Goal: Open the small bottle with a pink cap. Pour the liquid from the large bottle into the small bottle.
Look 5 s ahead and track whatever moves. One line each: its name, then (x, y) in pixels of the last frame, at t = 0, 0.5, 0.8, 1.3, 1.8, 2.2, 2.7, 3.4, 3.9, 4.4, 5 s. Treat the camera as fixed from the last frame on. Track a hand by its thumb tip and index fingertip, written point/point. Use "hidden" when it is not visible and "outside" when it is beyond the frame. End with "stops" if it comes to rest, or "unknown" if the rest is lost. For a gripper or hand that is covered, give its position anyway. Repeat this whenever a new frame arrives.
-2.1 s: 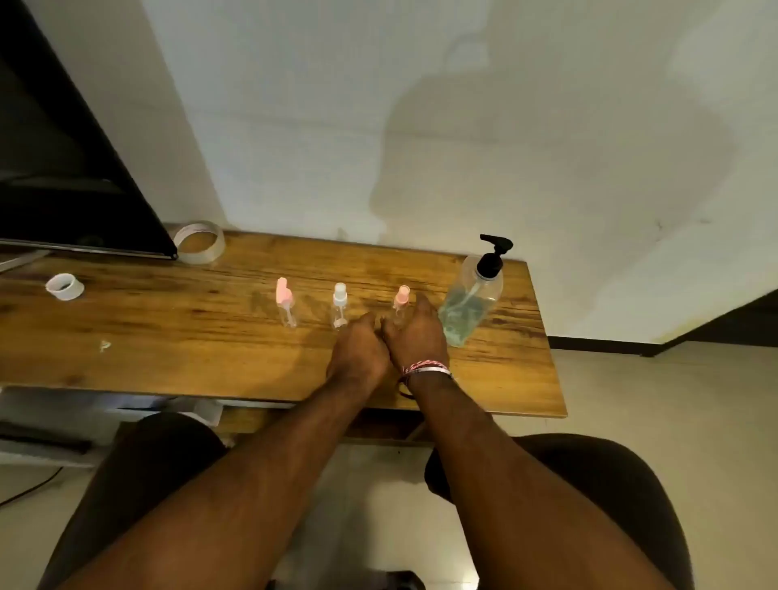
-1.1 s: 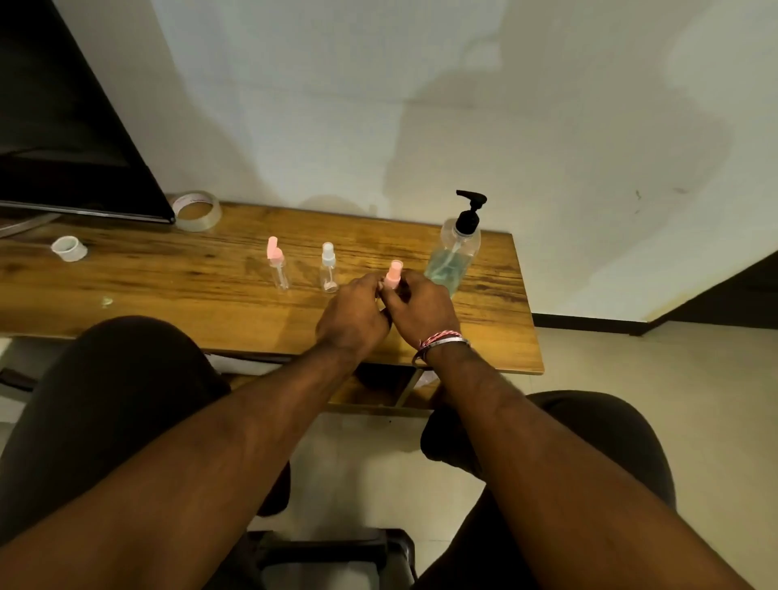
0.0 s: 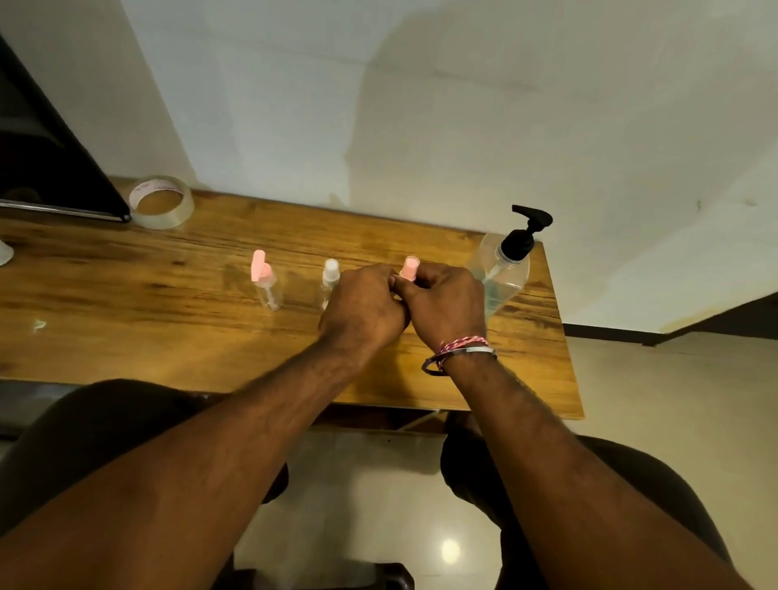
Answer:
small clear bottle: hidden hidden hidden (398, 300) (394, 301) (393, 305) (392, 308) (384, 307) (367, 315) (367, 313) (372, 311)
pink spray cap with tube: (410, 269) (407, 277) (410, 275) (408, 278) (405, 281) (401, 284) (403, 288) (434, 254) (415, 283) (384, 341) (381, 350)
left hand: (402, 291)/(401, 290) (407, 303)/(403, 308) (415, 297)/(409, 309) (415, 301)/(400, 305) (413, 302)/(397, 307) (413, 300)/(393, 312) (412, 310)/(397, 306) (397, 322)/(385, 310) (372, 330)/(373, 316) (378, 324)/(370, 297) (381, 317)/(375, 293)
right hand: (393, 273)/(398, 279) (396, 286)/(396, 291) (399, 285)/(398, 282) (392, 287)/(403, 265) (390, 289)/(409, 252) (397, 291)/(398, 271) (387, 296)/(402, 285) (428, 258)/(443, 227) (408, 289)/(420, 266) (373, 342)/(383, 337) (380, 330)/(389, 332)

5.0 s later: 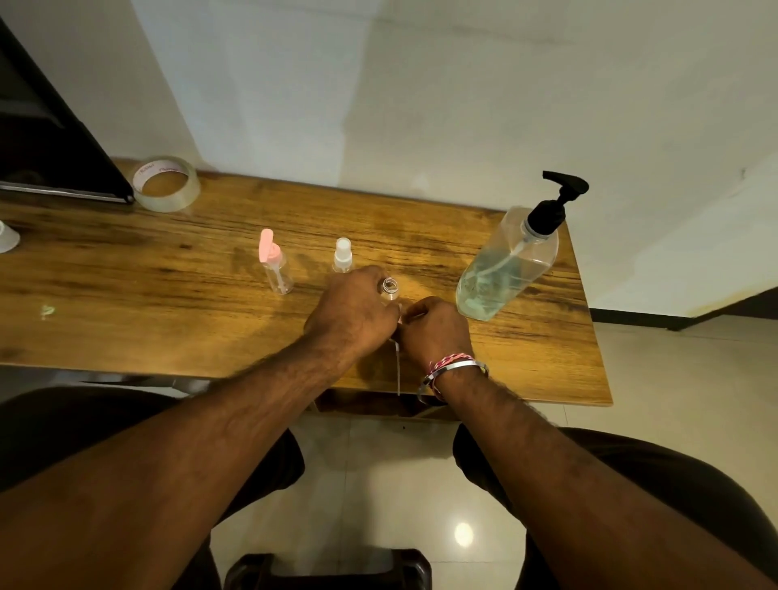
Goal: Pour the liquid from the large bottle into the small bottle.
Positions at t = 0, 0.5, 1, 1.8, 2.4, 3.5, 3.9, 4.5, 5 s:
small clear bottle: (387, 293) (409, 268) (487, 205) (514, 189) (499, 191) (486, 191) (482, 191) (478, 194) (475, 190)
large clear bottle with black pump: (511, 258) (511, 258) (511, 258) (546, 253) (524, 245) (498, 253) (506, 249) (494, 252) (494, 249)
left hand: (397, 299)/(389, 275) (423, 277)/(416, 265) (510, 217)/(502, 176) (524, 199)/(524, 168) (512, 201)/(520, 180) (503, 200)/(500, 189) (498, 202)/(499, 185) (491, 207)/(490, 191) (489, 205)/(484, 191)
right hand: (395, 313)/(404, 316) (425, 298)/(429, 283) (556, 221)/(552, 227) (591, 159)/(533, 189) (555, 156)/(513, 171) (542, 166)/(487, 203) (544, 168)/(496, 197) (530, 173)/(485, 203) (535, 163)/(478, 204)

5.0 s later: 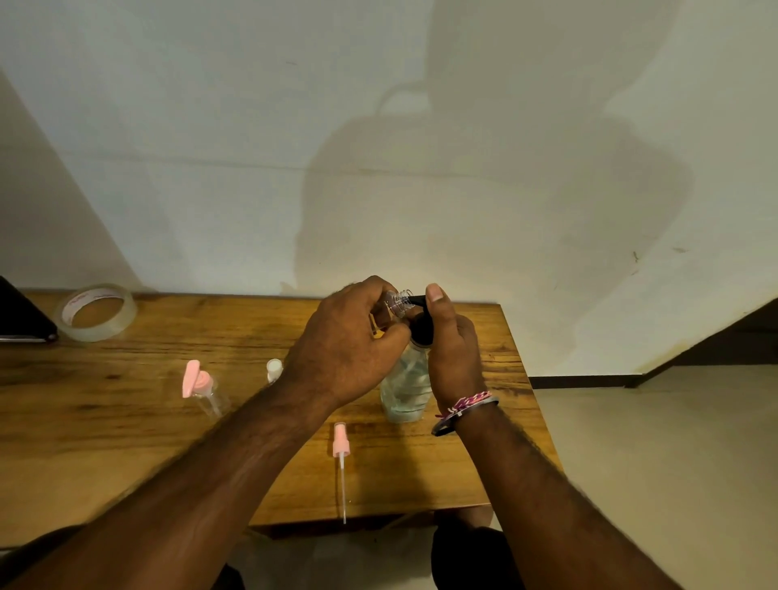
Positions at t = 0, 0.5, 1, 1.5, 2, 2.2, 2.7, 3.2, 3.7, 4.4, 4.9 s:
right hand: (436, 287)/(397, 319) (438, 293)/(405, 315) (440, 284)/(398, 307) (430, 291)/(404, 310) (440, 283)/(396, 308) (440, 288)/(398, 305) (436, 292)/(408, 316) (432, 288)/(395, 315) (431, 294)/(403, 315) (427, 294)/(394, 308) (435, 288)/(391, 303)

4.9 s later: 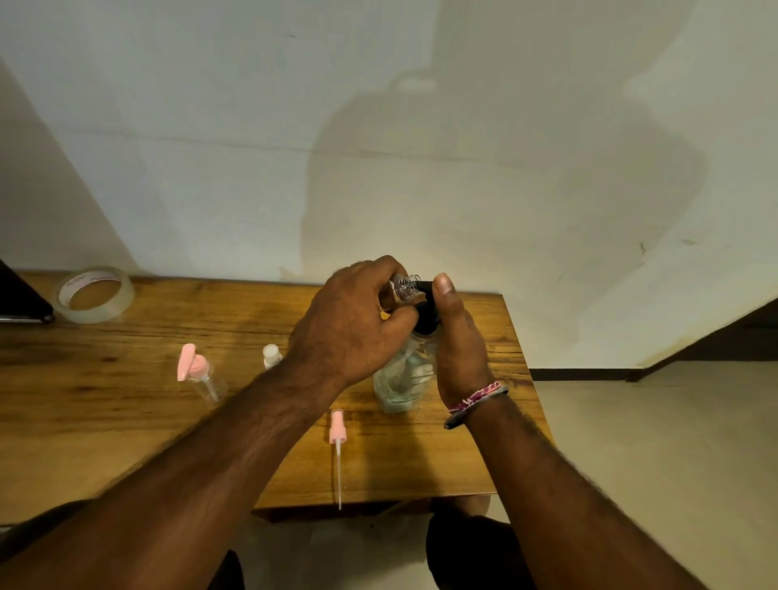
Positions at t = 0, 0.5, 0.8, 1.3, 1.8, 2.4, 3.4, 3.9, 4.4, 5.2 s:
right hand: (435, 274)/(390, 288) (425, 275)/(394, 297) (427, 284)/(399, 309) (432, 274)/(390, 289) (426, 278)/(393, 298) (426, 278)/(389, 292) (428, 280)/(392, 292) (429, 277)/(393, 292) (426, 273)/(392, 287) (428, 270)/(386, 290)

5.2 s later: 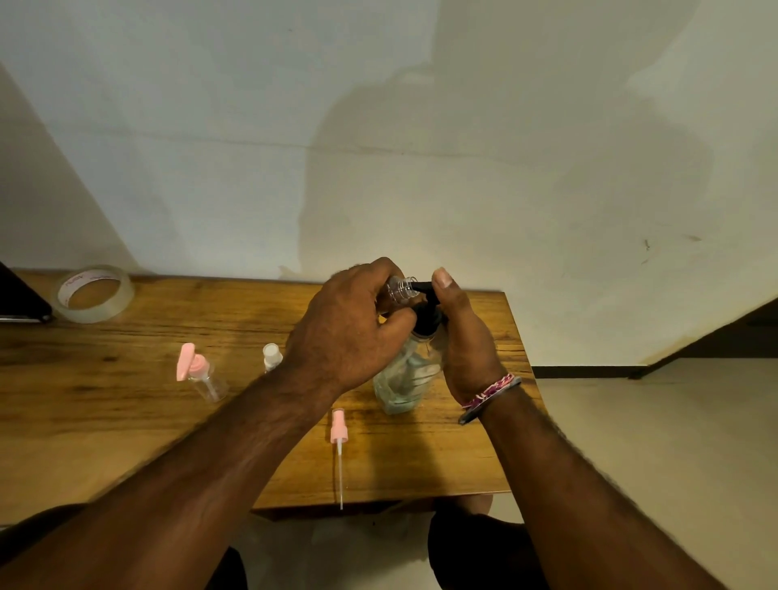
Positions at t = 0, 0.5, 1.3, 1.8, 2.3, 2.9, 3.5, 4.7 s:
right hand: (430, 267)/(387, 289) (429, 270)/(393, 287) (430, 275)/(391, 290) (424, 277)/(390, 298) (429, 272)/(387, 300) (422, 283)/(393, 296) stops

